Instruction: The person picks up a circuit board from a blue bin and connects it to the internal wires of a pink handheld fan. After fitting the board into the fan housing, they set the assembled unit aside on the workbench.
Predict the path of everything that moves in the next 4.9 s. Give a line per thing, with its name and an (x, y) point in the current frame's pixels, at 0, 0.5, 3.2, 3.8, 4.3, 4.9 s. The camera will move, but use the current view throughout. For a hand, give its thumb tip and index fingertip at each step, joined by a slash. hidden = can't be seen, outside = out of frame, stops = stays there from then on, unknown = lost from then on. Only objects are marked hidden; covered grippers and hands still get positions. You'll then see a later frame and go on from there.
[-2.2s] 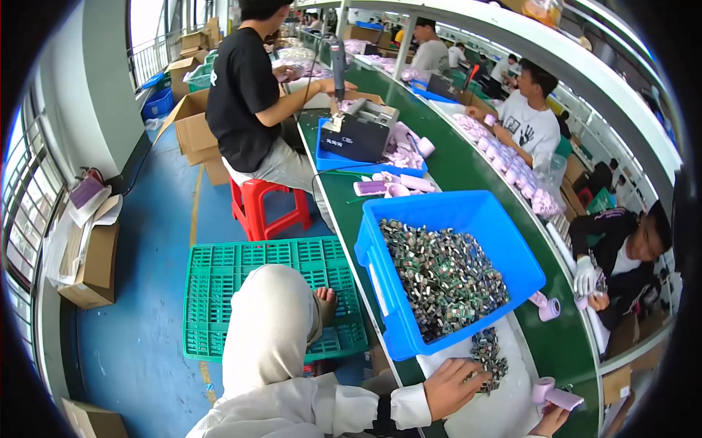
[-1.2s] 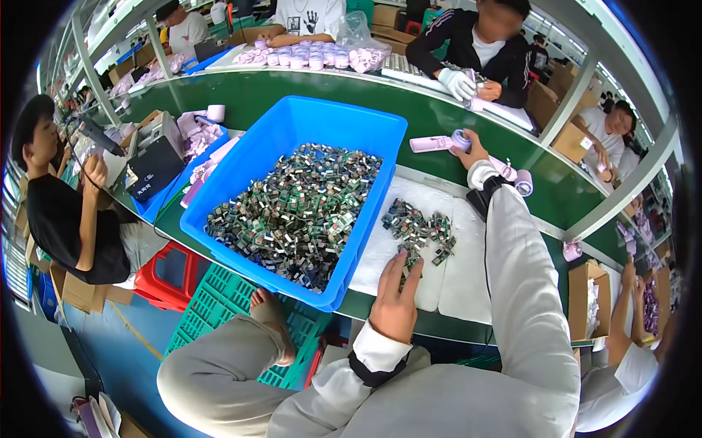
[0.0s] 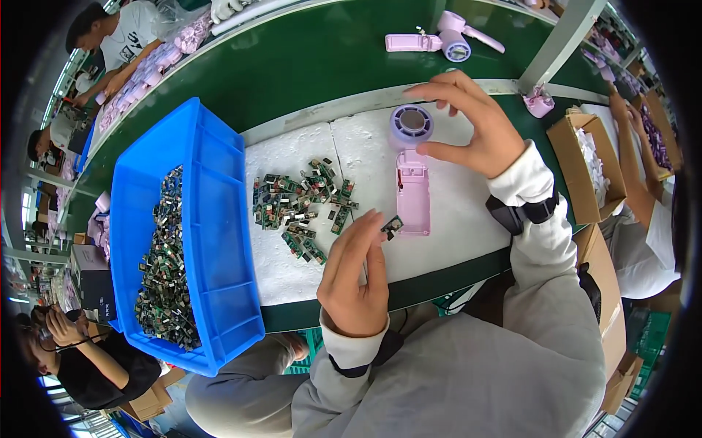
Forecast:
pink handheld fan: (412, 166) (412, 166) (412, 166) (421, 171) (418, 146) (444, 142)
small green circuit board: (392, 227) (390, 233) (404, 230) (418, 238) hidden hidden
left hand: (382, 244)/(376, 219) (395, 240)/(390, 217) (403, 240)/(401, 220) (413, 245)/(411, 223) (410, 247)/(409, 227) (415, 250)/(412, 229)
right hand: (428, 154)/(410, 105) (420, 181)/(389, 151) (455, 112)/(438, 86) (444, 182)/(415, 167) (440, 167)/(421, 150) (452, 177)/(443, 186)

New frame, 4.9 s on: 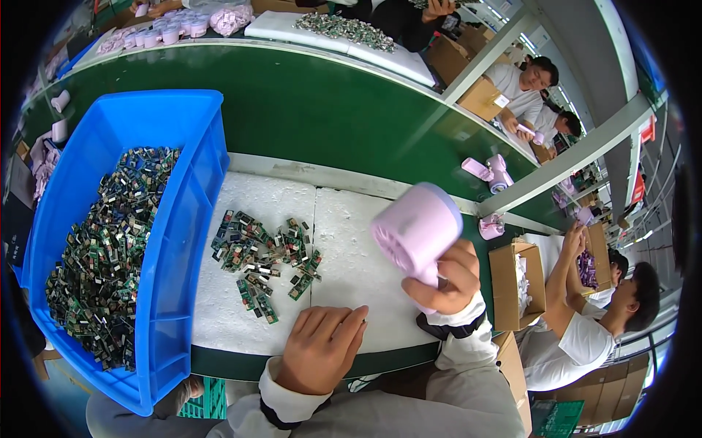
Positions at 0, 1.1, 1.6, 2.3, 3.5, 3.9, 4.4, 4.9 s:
pink handheld fan: (422, 246) (401, 235) (371, 260) (363, 265) (367, 283) (376, 285) (376, 284) (376, 294)
small green circuit board: hidden hidden (349, 327) hidden hidden (321, 310) (330, 302) (334, 301)
left hand: (357, 328)/(363, 309) (356, 326)/(363, 307) (351, 327)/(353, 308) (357, 319)/(345, 319) (344, 299)/(335, 301) (332, 316)/(337, 293) (318, 311)/(329, 290) (331, 314)/(333, 290)
right hand: (410, 274)/(406, 281) (403, 259)/(399, 251) (387, 295)/(379, 290) (386, 275)/(379, 265) (363, 293)/(353, 287) (365, 296)/(361, 290) (362, 294)/(365, 287) (362, 302)/(361, 298)

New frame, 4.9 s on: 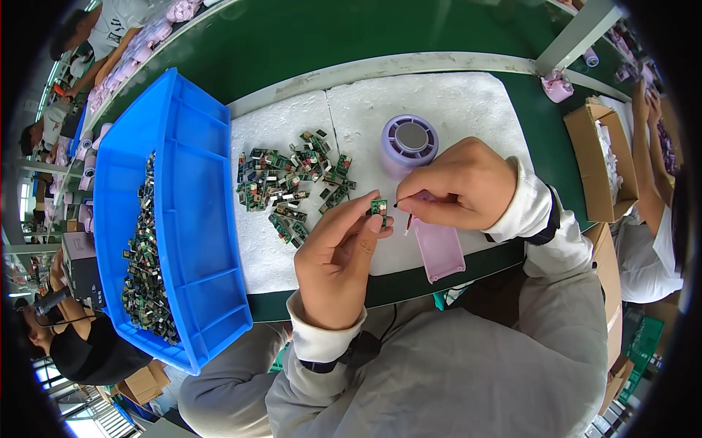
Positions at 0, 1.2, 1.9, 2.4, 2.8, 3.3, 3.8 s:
small green circuit board: (380, 211) (398, 217) (402, 224) (402, 220) (390, 211) (386, 206) (393, 206)
left hand: (379, 228)/(375, 199) (392, 235)/(390, 201) (393, 243)/(396, 211) (398, 239)/(398, 207) (385, 228)/(380, 196) (385, 224)/(377, 192) (388, 226)/(383, 198)
right hand: (413, 206)/(408, 201) (419, 219)/(417, 207) (419, 229)/(416, 212) (417, 221)/(416, 207) (416, 240)/(408, 229) (416, 196)/(404, 186) (423, 204)/(410, 197)

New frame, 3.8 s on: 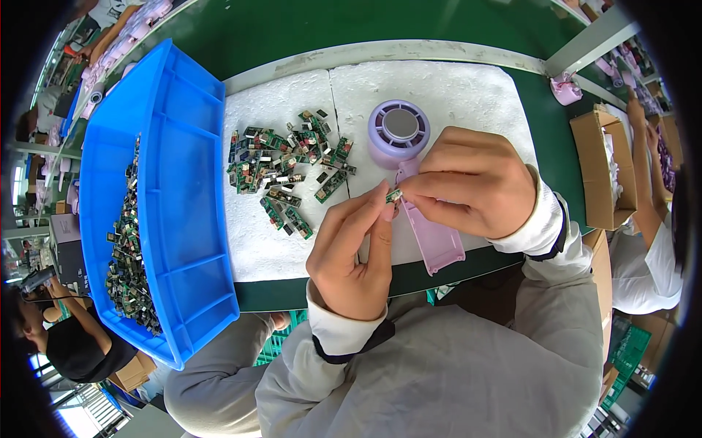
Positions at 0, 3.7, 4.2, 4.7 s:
pink handheld fan: (416, 184) outside stops

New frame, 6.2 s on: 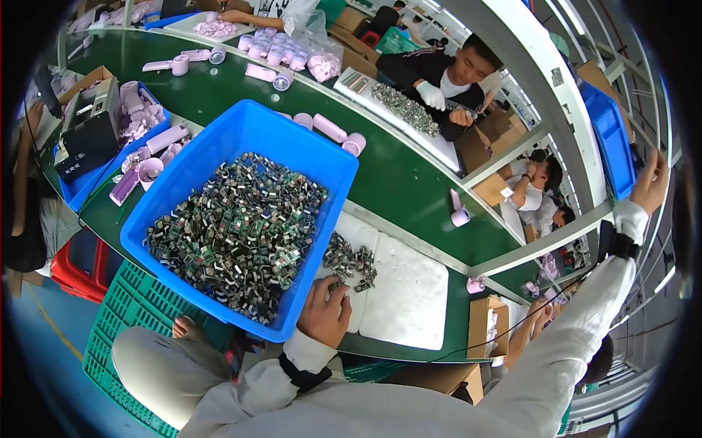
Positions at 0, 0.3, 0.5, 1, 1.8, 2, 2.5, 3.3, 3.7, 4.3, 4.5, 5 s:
pink handheld fan: (341, 136) (341, 136) (341, 136) (382, 146) (444, 276) (447, 275) (434, 278) (417, 325) (422, 341) (400, 328) (398, 331) (393, 335)
small green circuit board: hidden hidden (341, 288) (337, 289) (342, 303) (340, 297) (335, 306) (369, 323) (368, 335) (368, 318) (374, 320) (387, 328)
left hand: (345, 300)/(345, 288) (346, 299)/(347, 286) (345, 306)/(347, 293) (341, 305)/(343, 295) (340, 297)/(338, 296) (336, 294)/(336, 291) (335, 294)/(335, 290) (370, 327)/(374, 316) (371, 341)/(375, 330) (370, 325)/(370, 307) (370, 329)/(375, 308) (379, 334)/(389, 320)
right hand: (652, 152)/(654, 149) (420, 170)/(427, 170) (357, 164)/(369, 155) (370, 157)/(383, 147) (448, 298)/(453, 284) (438, 298)/(443, 282) (422, 280)/(428, 273) (379, 331)/(385, 319) (383, 342)/(383, 335) (385, 328)/(390, 323) (388, 330)/(391, 325) (393, 334)/(398, 329)

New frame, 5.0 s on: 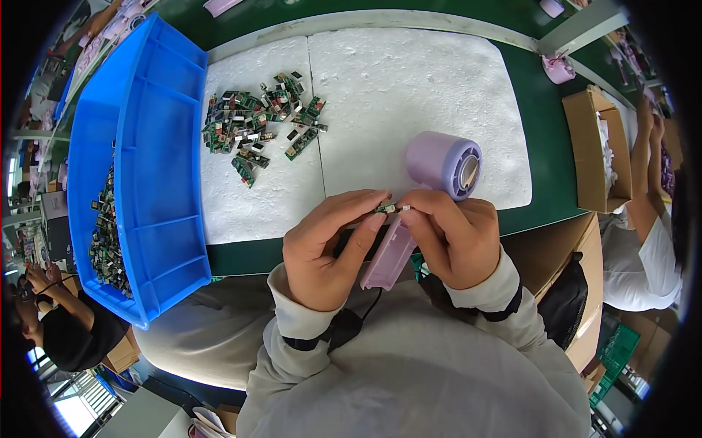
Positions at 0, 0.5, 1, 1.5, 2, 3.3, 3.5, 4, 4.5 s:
pink handheld fan: (417, 210) (413, 220) (425, 228) (426, 230) (421, 207) (428, 204) (429, 198) (488, 152) outside
small green circuit board: (385, 208) (386, 226) (399, 238) (403, 242) (389, 214) (412, 220) (415, 209) (501, 122) outside
left hand: (375, 222)/(379, 192) (369, 236)/(381, 213) (382, 247)/(399, 221) (387, 255)/(402, 229) (380, 228)/(386, 198) (395, 235)/(405, 210) (397, 228)/(409, 204) (324, 169)/(316, 144) (340, 149)/(331, 132)
right hand: (408, 212)/(410, 203) (405, 225)/(405, 216) (407, 245)/(414, 226) (408, 250)/(421, 231) (412, 232)/(411, 217) (422, 227)/(424, 218) (423, 223)/(428, 210) (500, 135)/(494, 131) outside

